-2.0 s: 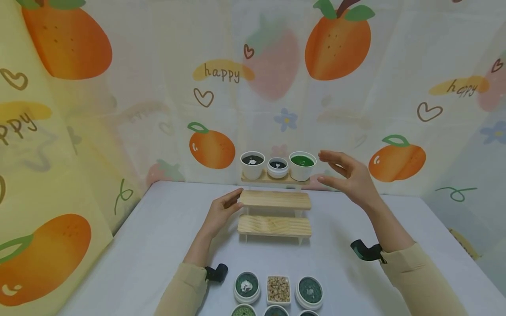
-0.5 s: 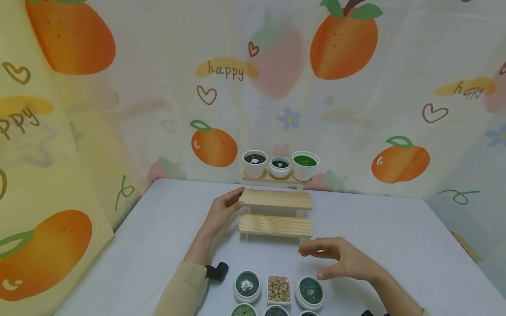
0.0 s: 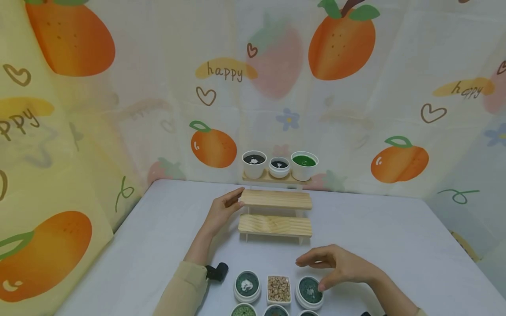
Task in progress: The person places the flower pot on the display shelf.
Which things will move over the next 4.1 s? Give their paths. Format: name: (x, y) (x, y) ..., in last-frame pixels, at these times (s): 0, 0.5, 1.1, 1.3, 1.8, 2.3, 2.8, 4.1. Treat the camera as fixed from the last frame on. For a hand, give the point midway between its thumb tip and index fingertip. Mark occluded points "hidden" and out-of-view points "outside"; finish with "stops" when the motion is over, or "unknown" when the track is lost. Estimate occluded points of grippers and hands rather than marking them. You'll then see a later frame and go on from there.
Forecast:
round white pot with teal filling: (310, 292) (310, 292) (310, 293) (310, 293) (309, 289) (306, 270) (297, 246) (269, 198)
right hand: (303, 272) (303, 282) (304, 287) (303, 288) (303, 285) (301, 266) (291, 243) (264, 196)

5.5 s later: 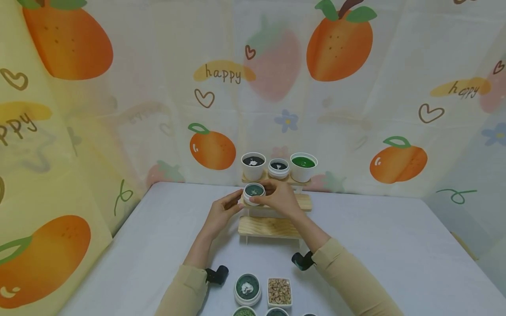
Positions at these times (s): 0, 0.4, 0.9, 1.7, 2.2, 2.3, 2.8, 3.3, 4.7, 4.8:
right hand: (249, 191) (249, 191) (250, 191) (264, 196) (270, 216) (270, 222) (278, 253) (275, 276) (271, 289) (271, 289)

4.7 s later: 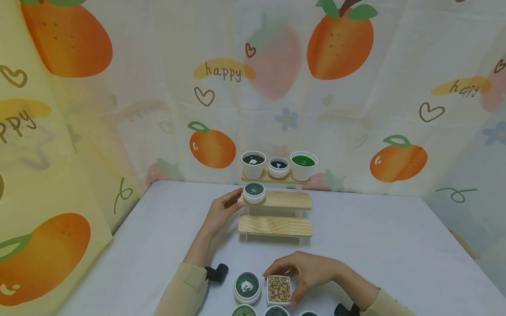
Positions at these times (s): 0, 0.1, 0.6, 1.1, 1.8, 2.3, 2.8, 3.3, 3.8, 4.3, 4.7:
square white pot with pebbles: (279, 291) (279, 290) (278, 289) (279, 271) (278, 249) (280, 225) (285, 202) (285, 193) (282, 191) stops
right hand: (271, 287) (271, 287) (271, 285) (272, 267) (271, 245) (274, 222) (278, 200) (278, 190) (274, 188) stops

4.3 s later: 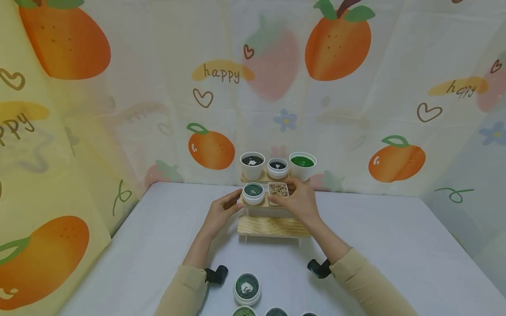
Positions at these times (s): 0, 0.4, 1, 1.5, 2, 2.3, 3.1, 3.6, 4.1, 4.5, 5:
right hand: (271, 190) (270, 189) (271, 189) (271, 188) (278, 188) (282, 187) (260, 231) (251, 256) (246, 271) (245, 279) (243, 283)

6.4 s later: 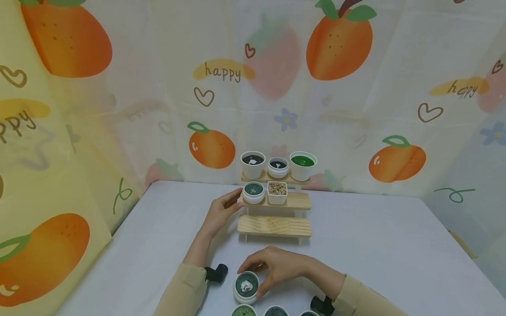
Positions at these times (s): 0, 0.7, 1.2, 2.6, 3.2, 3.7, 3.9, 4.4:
round white pot with white-splotched green filling: (247, 286) (250, 275) (261, 258) (295, 220) (304, 203) (305, 197) stops
right hand: (243, 283) (245, 272) (257, 255) (291, 218) (299, 201) (300, 194) stops

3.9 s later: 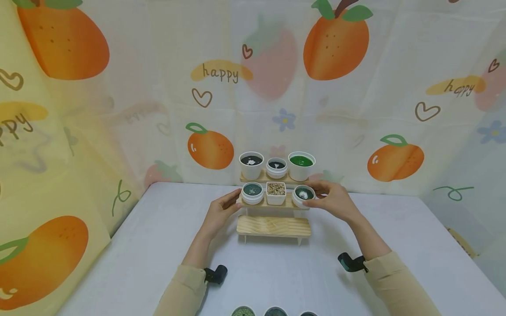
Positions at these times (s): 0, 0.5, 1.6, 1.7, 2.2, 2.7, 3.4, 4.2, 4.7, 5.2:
right hand: (298, 193) (297, 192) (303, 191) (305, 190) (314, 193) (309, 217) (303, 262) (302, 304) (301, 312) outside

